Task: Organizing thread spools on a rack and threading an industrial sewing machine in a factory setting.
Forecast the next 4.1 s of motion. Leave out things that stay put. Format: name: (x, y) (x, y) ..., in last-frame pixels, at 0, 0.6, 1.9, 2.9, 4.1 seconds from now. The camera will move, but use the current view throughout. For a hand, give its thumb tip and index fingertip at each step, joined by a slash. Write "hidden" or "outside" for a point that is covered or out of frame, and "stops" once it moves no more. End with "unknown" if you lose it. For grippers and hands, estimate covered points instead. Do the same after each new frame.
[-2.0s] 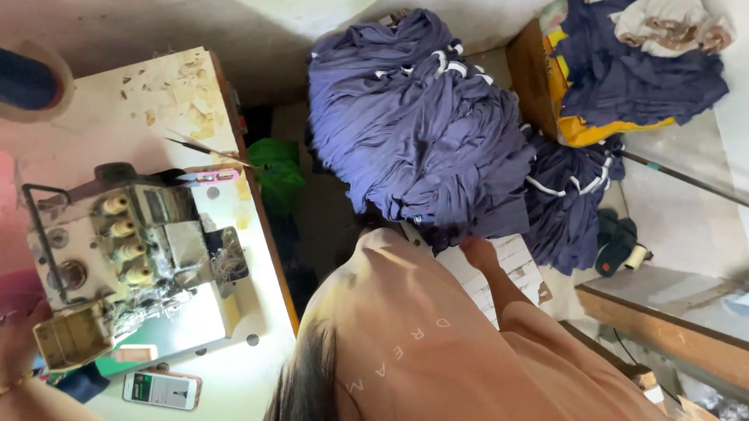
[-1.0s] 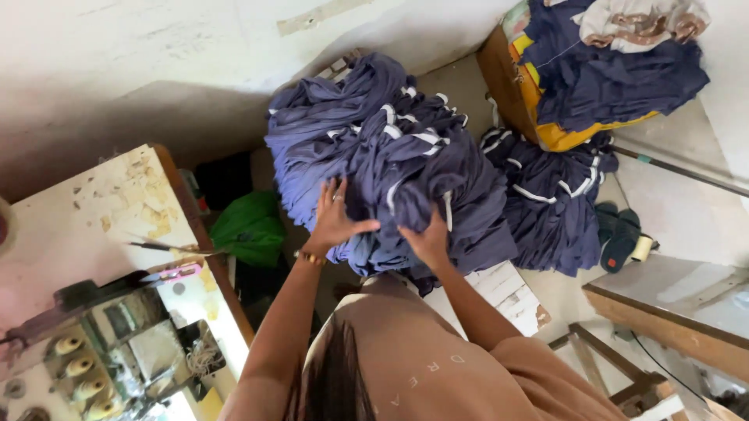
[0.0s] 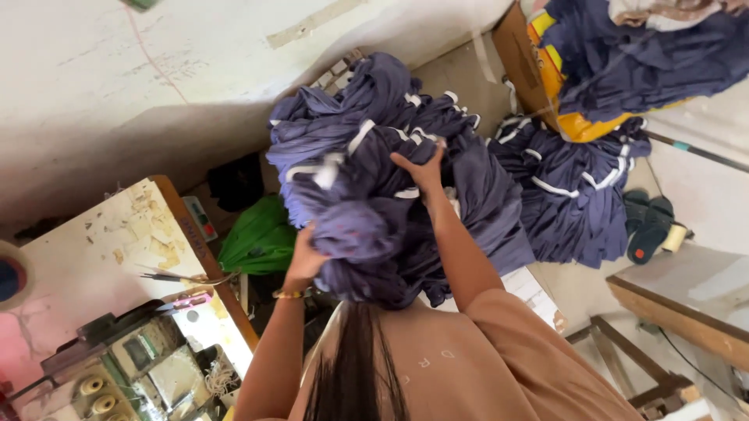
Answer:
small bundle of navy garments with white trim: (355, 228) (385, 242) (383, 131) (368, 154) (368, 154)
navy fabric bundle tied with a white strip: (482, 205) (482, 205) (461, 234) (584, 326) (715, 133)
left hand: (344, 257)/(334, 225) (371, 217)/(373, 198) (377, 196)/(384, 148) (361, 284)/(371, 256) (350, 317)/(343, 298)
right hand: (389, 155)/(440, 140) (403, 242)/(408, 232) (502, 258)/(515, 264) (694, 348)/(698, 379) (719, 147)/(737, 139)

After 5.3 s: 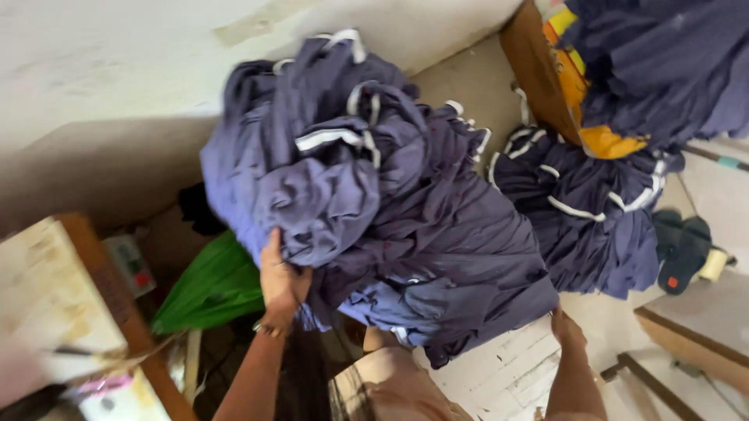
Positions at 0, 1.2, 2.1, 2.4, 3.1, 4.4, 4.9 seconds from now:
small bundle of navy garments with white trim: (322, 187) (348, 191) (275, 91) (256, 85) stops
large heap of navy garments with white trim: (328, 170) (350, 185) (334, 178) (335, 158) (316, 146) (310, 165) (310, 165)
thick stack of navy fabric pieces: (468, 275) (468, 275) (468, 275) (468, 275) (468, 275) (439, 255) (481, 292)
left hand: (307, 263)/(277, 227) (309, 245)/(285, 203) (301, 182)/(248, 102) (330, 224)/(285, 180) (285, 213)/(292, 207) (390, 245)/(369, 238) (415, 318)/(417, 271)
right hand: (553, 299)/(556, 308) (428, 242)/(457, 210) (386, 182)/(389, 172) (404, 205)/(381, 205) (358, 212)/(369, 180) (528, 247)/(536, 253) (514, 229)/(532, 215)

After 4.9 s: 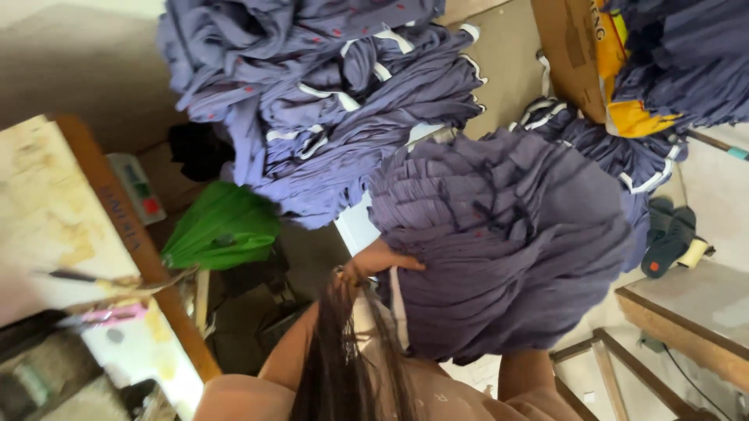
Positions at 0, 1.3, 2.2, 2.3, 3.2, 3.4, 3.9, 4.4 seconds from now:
thick stack of navy fabric pieces: (497, 246) outside stops
worn white-topped wooden bench: (474, 374) (343, 290) outside outside outside outside outside outside
left hand: (428, 267)/(429, 224) outside (391, 387)/(400, 379) (396, 375)/(406, 368) (397, 393)/(401, 386) (397, 397)/(401, 388) (334, 401)/(350, 402) outside
right hand: (525, 194)/(542, 183) (329, 243)/(340, 214) unknown

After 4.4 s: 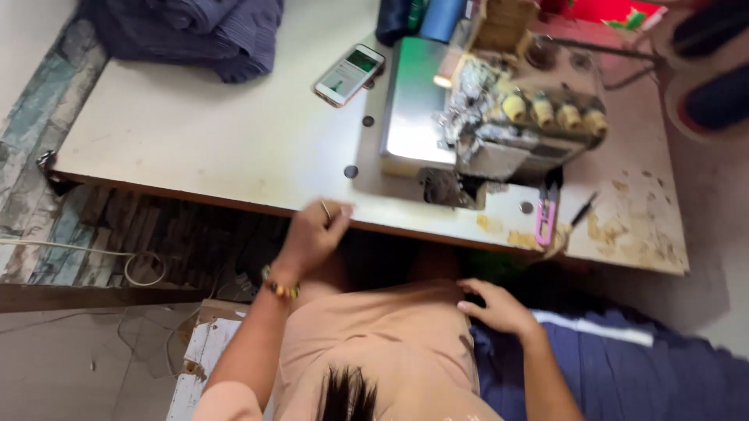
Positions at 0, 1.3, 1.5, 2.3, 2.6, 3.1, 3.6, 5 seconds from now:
pink thread snips: (547, 216) (547, 216) (547, 216) (547, 216) (547, 216) (547, 216) (547, 216) (512, 199)
left hand: (353, 213)/(347, 220) (374, 185)/(359, 151) (374, 183)/(360, 154) (444, 151)/(442, 131) (431, 121)/(423, 106) (437, 108)/(437, 91) (439, 128)/(442, 123) (469, 117)/(450, 120)
right hand: (459, 303)/(457, 283) (614, 112)/(593, 111) (613, 110)/(597, 109) outside outside/(463, 7) (452, 13)/(473, 22) unknown

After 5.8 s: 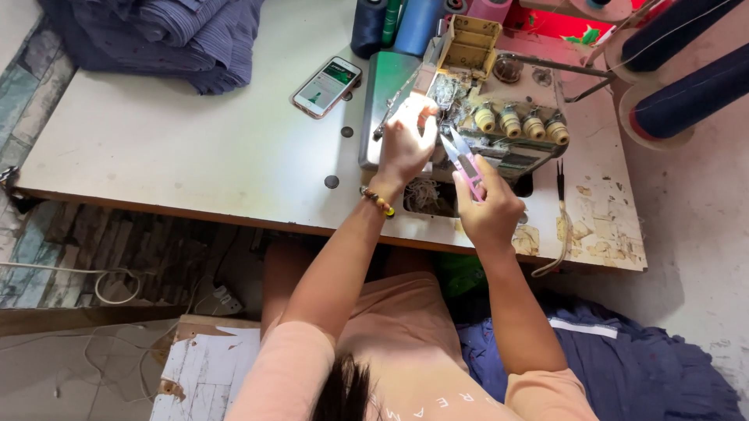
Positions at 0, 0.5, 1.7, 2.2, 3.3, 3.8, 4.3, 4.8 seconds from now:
pink thread snips: (465, 164) (464, 156) (440, 157) (550, 220) (543, 224) stops
thin strand of sewing thread: hidden hidden hidden hidden (414, 229) (420, 176) (378, 159) (237, 230)
left hand: (430, 119)/(435, 122) (434, 133)/(433, 129) (419, 129)/(425, 137) (425, 182)/(425, 184) (417, 171)/(420, 192) (399, 166)/(416, 187) (369, 163)/(359, 168) (214, 243)/(210, 258)
right hand: (458, 174)/(475, 159) (448, 154)/(459, 148) (443, 173)/(450, 159) (543, 226)/(563, 218) (434, 256)/(432, 253) (470, 119)/(503, 99) (476, 121)/(513, 93) (476, 113)/(507, 96)

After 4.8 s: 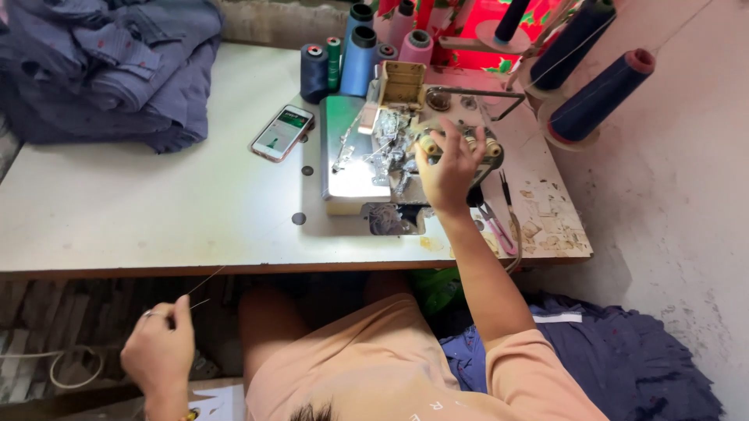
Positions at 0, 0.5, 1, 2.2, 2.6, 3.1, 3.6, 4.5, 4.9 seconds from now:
pink thread snips: (497, 229) (497, 229) (497, 229) (490, 222) (437, 218) (316, 250) (358, 236) (427, 212) hidden
thin strand of sewing thread: (204, 283) (144, 324) hidden (281, 286) (290, 275) (301, 261) (338, 246) (396, 223) (379, 179)
left hand: (181, 300)/(177, 316) (58, 367)/(63, 383) (365, 177)/(356, 176) (266, 256)/(274, 254) (293, 256)/(298, 265) (295, 258)/(299, 274) (330, 277)/(337, 297) (394, 232)/(393, 215) (369, 180)/(364, 180)
right hand: (417, 140)/(439, 123) (411, 139)/(432, 124) (415, 146)/(437, 122) (483, 223)/(491, 216) (441, 219)/(438, 210) (312, 255)/(322, 247) (336, 320)/(336, 295) (412, 213)/(414, 211) (396, 189)/(392, 185)

